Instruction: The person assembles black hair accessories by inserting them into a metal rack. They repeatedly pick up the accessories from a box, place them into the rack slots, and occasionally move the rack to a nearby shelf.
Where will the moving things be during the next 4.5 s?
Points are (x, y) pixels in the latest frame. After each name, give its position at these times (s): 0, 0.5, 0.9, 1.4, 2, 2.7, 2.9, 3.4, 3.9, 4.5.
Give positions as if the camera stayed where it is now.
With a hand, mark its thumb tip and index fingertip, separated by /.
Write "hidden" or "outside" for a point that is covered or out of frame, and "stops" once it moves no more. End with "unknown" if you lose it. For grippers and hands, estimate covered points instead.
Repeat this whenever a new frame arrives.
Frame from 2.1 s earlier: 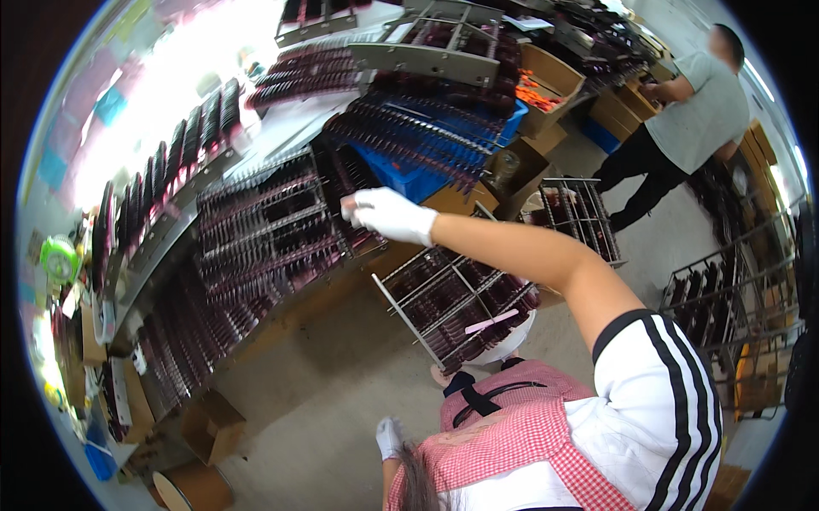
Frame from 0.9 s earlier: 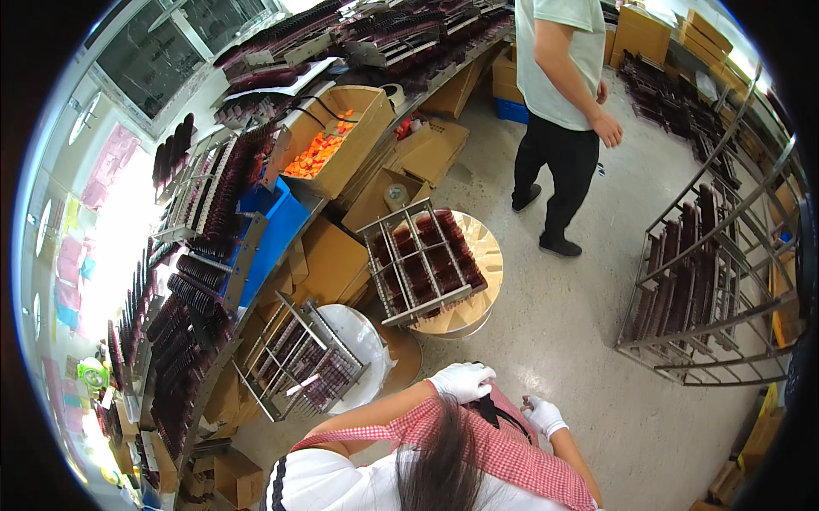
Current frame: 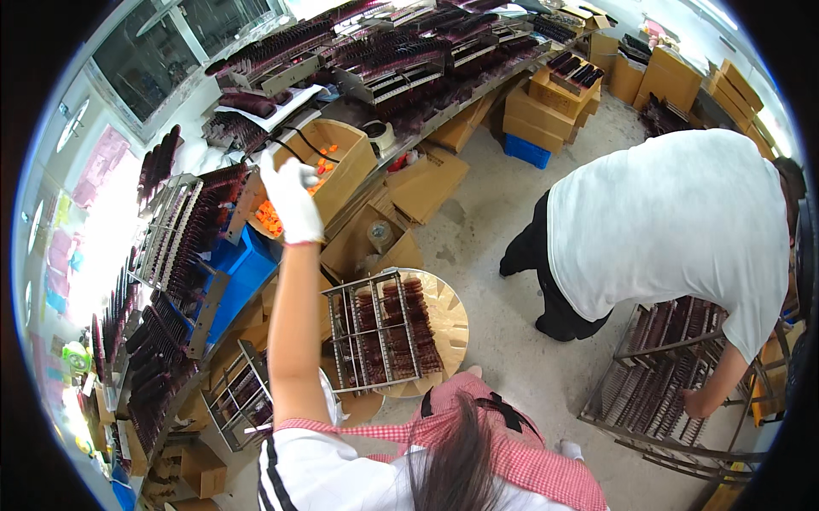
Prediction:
left hand: (295, 162)/(279, 152) (449, 298)/(448, 301) (498, 397)/(490, 393) (565, 383)/(553, 383) (625, 261)/(625, 264) (643, 180)/(641, 180) (642, 148)/(644, 147) (662, 100)/(661, 104) (636, 75)/(635, 78) (613, 34)/(613, 35)
right hand: (560, 439)/(557, 438) (559, 432)/(555, 430) (547, 457)/(545, 453) (578, 409)/(568, 411) (617, 286)/(610, 288) (645, 203)/(638, 205) (654, 181)/(649, 186) (677, 182)/(677, 188) (648, 90)/(648, 93) (611, 20)/(610, 20)

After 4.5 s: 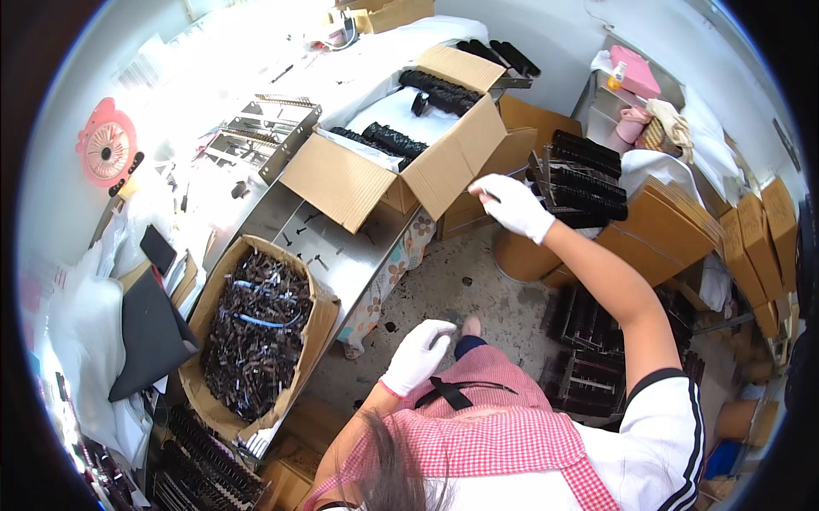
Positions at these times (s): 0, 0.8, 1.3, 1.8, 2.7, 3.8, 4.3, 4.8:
empty metal lens rack: (262, 134) (262, 134) (262, 134) (262, 134) (262, 134) (218, 171) (198, 322) (226, 321)
thin metal rods: hidden hidden hidden hidden hidden (255, 137) (271, 191) (216, 237)
small bunch of dark lenses: (420, 103) (414, 101) (419, 91) (418, 83) hidden hidden hidden hidden
left hand: (447, 342)/(451, 331) (429, 124)/(436, 117) (403, 106)/(404, 108) (404, 99)/(410, 104) (430, 82)/(425, 85) (223, 181)/(182, 150) (202, 332)/(159, 309) (224, 345)/(182, 317)
right hand: (483, 197)/(475, 192) (420, 114)/(411, 115) (422, 107)/(417, 105) (419, 103)/(417, 103) (368, 84)/(353, 78) (270, 63)/(270, 88) (278, 117)/(271, 123) (235, 188)/(229, 193)

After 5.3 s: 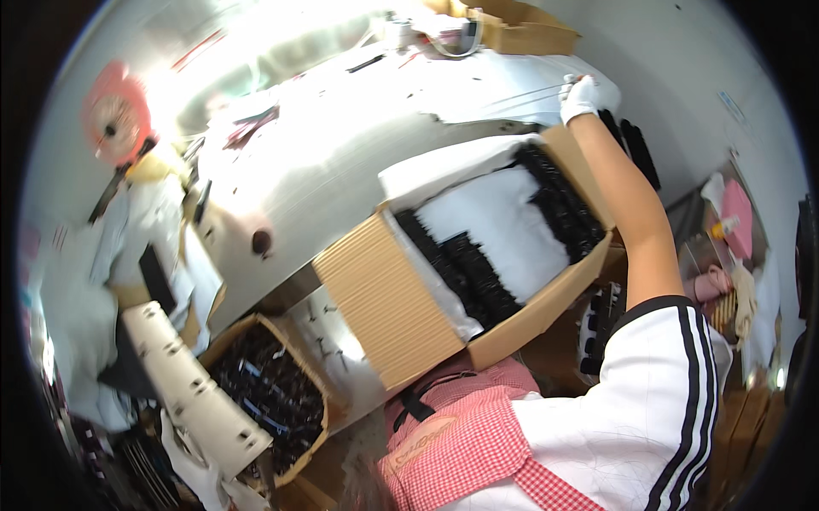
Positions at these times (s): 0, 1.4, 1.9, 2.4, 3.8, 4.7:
empty metal lens rack: (205, 396) (234, 43) hidden hidden hidden hidden
metal rack loaded with dark lenses: (173, 461) (173, 461) (173, 461) (173, 461) (173, 461) (164, 498)
left hand: (210, 442)/(164, 411) (152, 257)/(147, 224) (305, 252)/(299, 222) (289, 276)/(290, 263) outside/(240, 510) outside

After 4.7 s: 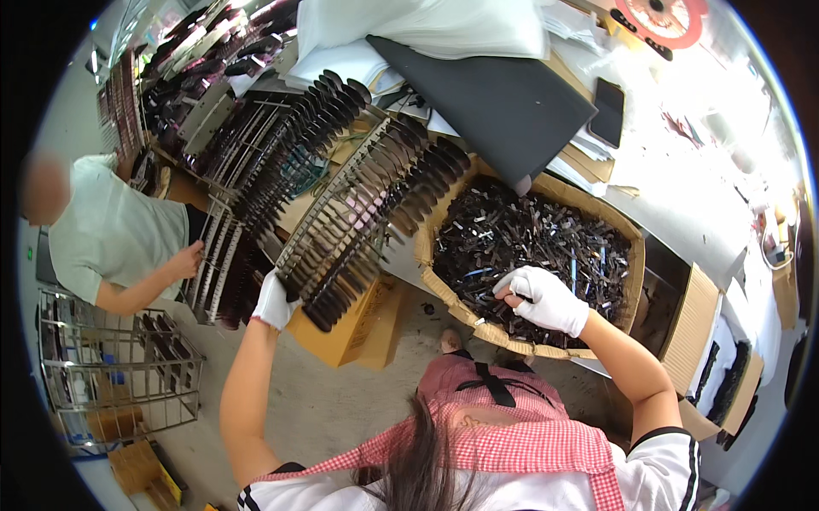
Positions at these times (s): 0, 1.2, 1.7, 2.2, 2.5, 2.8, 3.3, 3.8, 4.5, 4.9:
metal rack loaded with dark lenses: (343, 194) (733, 181) (719, 198) (714, 181) (709, 191) (748, 195) (726, 213) (727, 222) stops
single dark tinted lens: hidden (684, 248) (715, 177) (718, 135) (704, 141) (729, 180) (690, 279) (688, 345) hidden hidden
left hand: (288, 268)/(302, 260) (739, 242)/(728, 241) (755, 164)/(751, 177) (752, 133)/(750, 143) (740, 133)/(738, 141) (765, 172)/(761, 185) (714, 247)/(720, 275) (726, 327)/(708, 329) (712, 340)/(722, 330) (716, 344)/(723, 328)
right hand: (510, 300)/(506, 297) (796, 222)/(790, 218) (782, 202)/(778, 203) (778, 174)/(766, 160) (769, 182)/(760, 171) (792, 233)/(784, 212) (727, 269)/(725, 261) (703, 355)/(712, 341) (706, 345)/(702, 337) (741, 307)/(744, 295)

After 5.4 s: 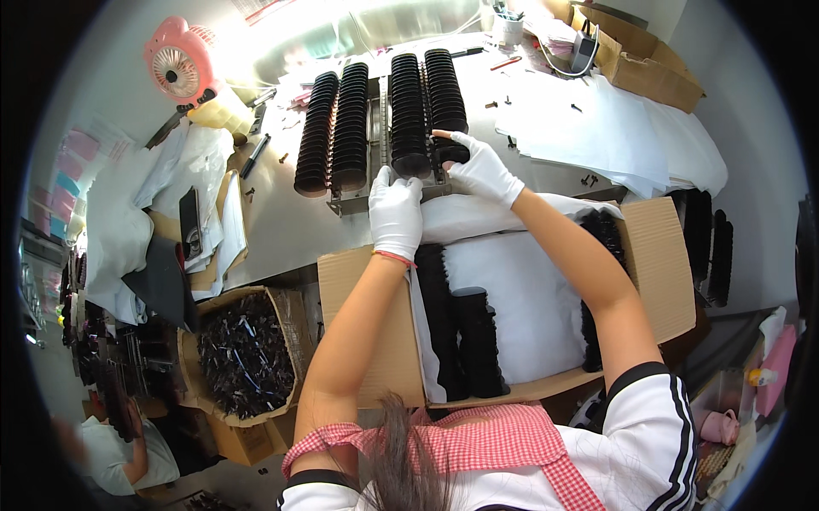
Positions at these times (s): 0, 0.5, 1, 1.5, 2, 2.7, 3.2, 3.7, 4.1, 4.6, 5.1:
stack of dark lenses: (450, 151) (434, 168) (426, 218) (423, 189) (426, 204) (421, 192) (417, 191) (421, 192) (423, 194) (398, 187) (403, 191)
left hand: (414, 190)/(413, 188) (418, 192)/(402, 181) (427, 190)/(420, 193) (436, 192)/(439, 193) (401, 164)/(420, 158) (436, 196)/(437, 192) (381, 160)/(407, 153) (438, 194)/(433, 192) (435, 205)/(438, 196) (413, 176)/(400, 159) (413, 172)/(405, 164)
right hand: (445, 168)/(434, 136) (453, 171)/(440, 151) (464, 135)/(479, 107) (447, 143)/(433, 113) (431, 206)/(409, 173) (436, 114)/(430, 89) (425, 138)/(404, 117) (422, 78)/(437, 64) (424, 91)/(418, 70) (422, 74)/(410, 57) (436, 59)/(433, 46)

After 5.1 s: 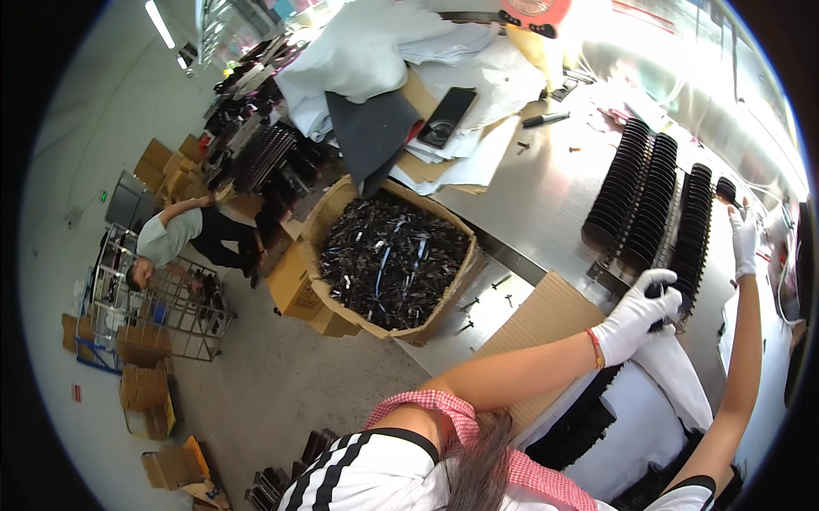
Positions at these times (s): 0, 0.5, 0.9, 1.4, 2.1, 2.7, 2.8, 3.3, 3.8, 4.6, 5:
stack of dark lenses: (657, 301) (654, 321) (654, 309) (680, 407) (661, 449) hidden hidden hidden hidden hidden hidden
stack of dark lenses: (651, 204) (651, 204) (651, 204) (651, 204) (651, 204) (651, 204) (651, 204) (633, 240) (612, 275) (648, 217) (632, 287)
left hand: (675, 296)/(671, 278) (668, 337)/(667, 317) (669, 326)/(670, 293) (684, 402)/(696, 388) (673, 437)/(675, 444) (582, 272)/(564, 250) (584, 268)/(564, 239) (605, 269)/(605, 253) (597, 268)/(602, 261) (632, 301)/(638, 291) (633, 297)/(634, 281)
right hand: (732, 202)/(737, 188) (719, 195)/(720, 180) (730, 220)/(733, 194) (666, 417)/(692, 387) (656, 454)/(673, 436) (652, 397)/(671, 367) (642, 334)/(659, 298) (617, 259)/(625, 223) (621, 279)/(627, 247) (635, 225)/(644, 190) (639, 214)/(629, 189)

